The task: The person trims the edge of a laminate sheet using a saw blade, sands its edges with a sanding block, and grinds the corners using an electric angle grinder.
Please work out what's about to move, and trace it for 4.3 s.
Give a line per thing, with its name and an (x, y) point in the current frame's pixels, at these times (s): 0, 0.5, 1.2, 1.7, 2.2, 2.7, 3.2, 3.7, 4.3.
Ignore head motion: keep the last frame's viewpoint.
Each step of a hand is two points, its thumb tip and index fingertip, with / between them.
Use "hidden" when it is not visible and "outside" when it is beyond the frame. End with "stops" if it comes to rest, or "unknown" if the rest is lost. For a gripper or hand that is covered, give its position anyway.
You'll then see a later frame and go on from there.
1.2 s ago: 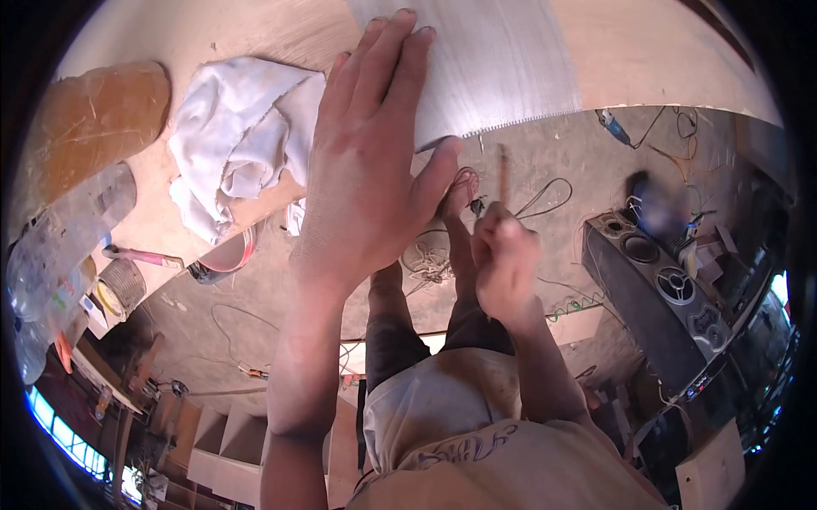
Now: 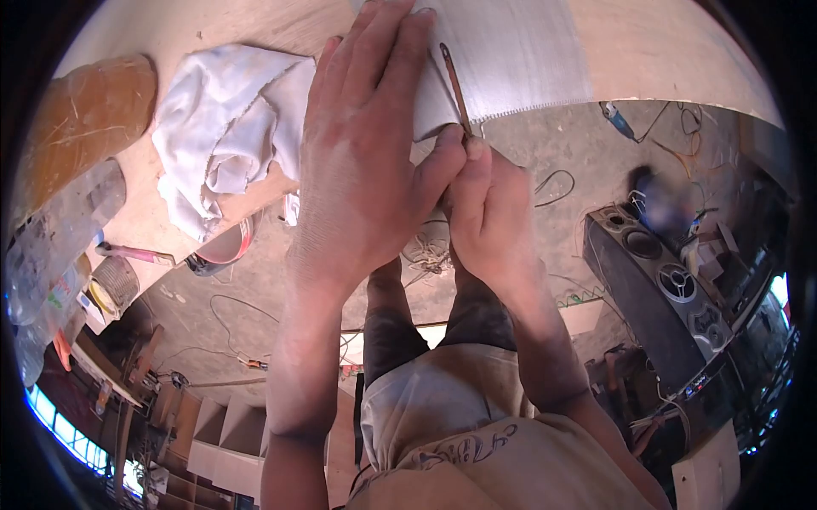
thin rusty saw blade: (462, 112) (466, 109) (548, 219) (472, 117) (457, 115) (481, 162) (463, 110) (469, 139) (461, 109)
right hand: (455, 153)/(444, 175) (442, 156)/(444, 160) (559, 245)/(526, 261) (478, 155)/(467, 191) (459, 150)/(444, 167) (494, 195)/(472, 226) (473, 135)/(437, 175) (475, 167)/(455, 202) (471, 135)/(437, 171)

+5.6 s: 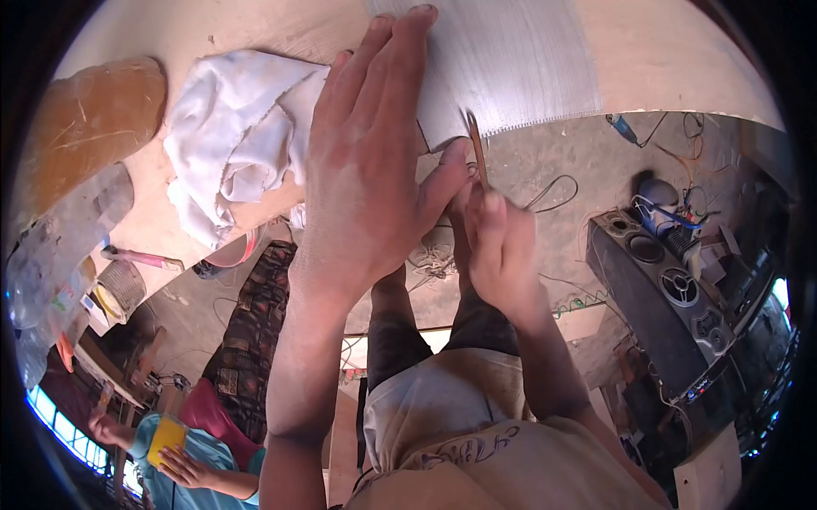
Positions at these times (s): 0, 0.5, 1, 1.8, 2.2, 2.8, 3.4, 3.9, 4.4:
thin rusty saw blade: (481, 166) (469, 124) (485, 186) (468, 124) (500, 150) (481, 120) (455, 129) (459, 164) (453, 130)
left hand: (444, 137)/(430, 24) (446, 139)/(432, 27) (453, 143)/(427, 24) (451, 138)/(430, 20) (449, 149)/(432, 28) (449, 147)/(408, 18) (429, 146)/(381, 16) (431, 145)/(389, 17) (432, 147)/(390, 20)
right hand: (488, 193)/(476, 220) (478, 149)/(444, 183) (491, 193)/(468, 225) (471, 152)/(439, 172) (497, 183)/(467, 203) (467, 162)/(459, 187) (458, 159)/(437, 200) (464, 191)/(460, 216) (458, 161)/(436, 198)

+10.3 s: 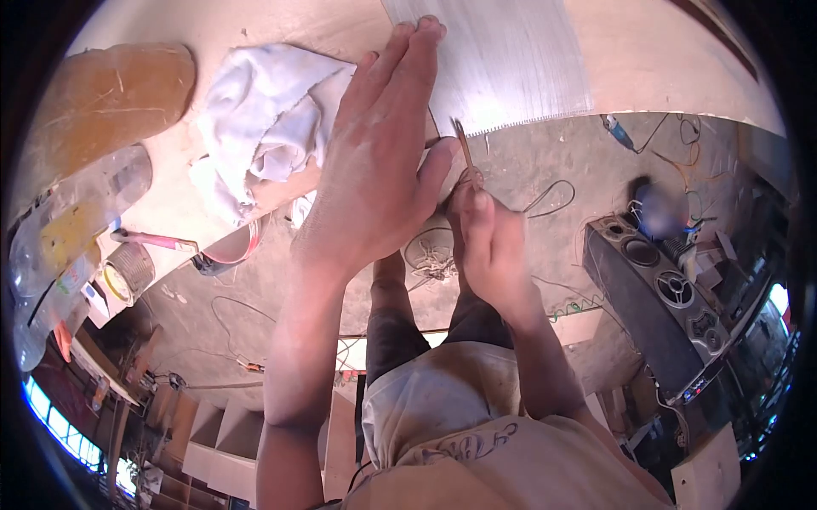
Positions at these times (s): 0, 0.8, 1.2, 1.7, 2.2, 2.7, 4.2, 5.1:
thin rusty saw blade: (468, 163) (470, 162) (464, 131) (482, 188) (465, 126) (470, 176) (457, 129) (498, 197)
right hand: (472, 189)/(461, 216) (475, 188)/(463, 216) (466, 159)/(449, 193) (498, 207)/(473, 240) (463, 152)/(442, 182) (482, 197)/(462, 236) (463, 160)/(441, 190) (498, 211)/(479, 253)

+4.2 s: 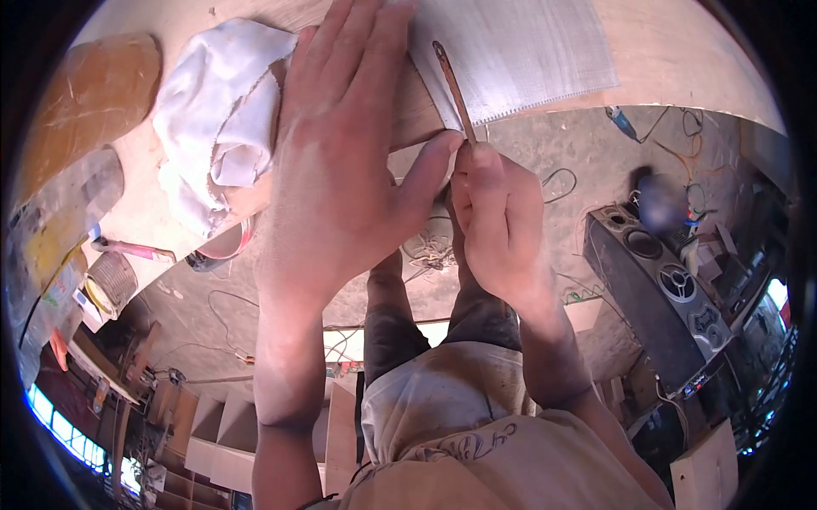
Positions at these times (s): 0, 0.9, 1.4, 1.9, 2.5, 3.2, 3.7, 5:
thin rusty saw blade: (463, 116) (510, 196) (451, 113) (451, 122) (456, 115) (486, 140) (451, 120) (463, 174)
right hand: (472, 152)/(444, 187) (511, 213)/(487, 258) (460, 147)/(436, 180) (454, 158)/(438, 192) (465, 145)/(424, 167) (500, 175)/(479, 230) (454, 156)/(432, 187) (466, 204)/(449, 228)

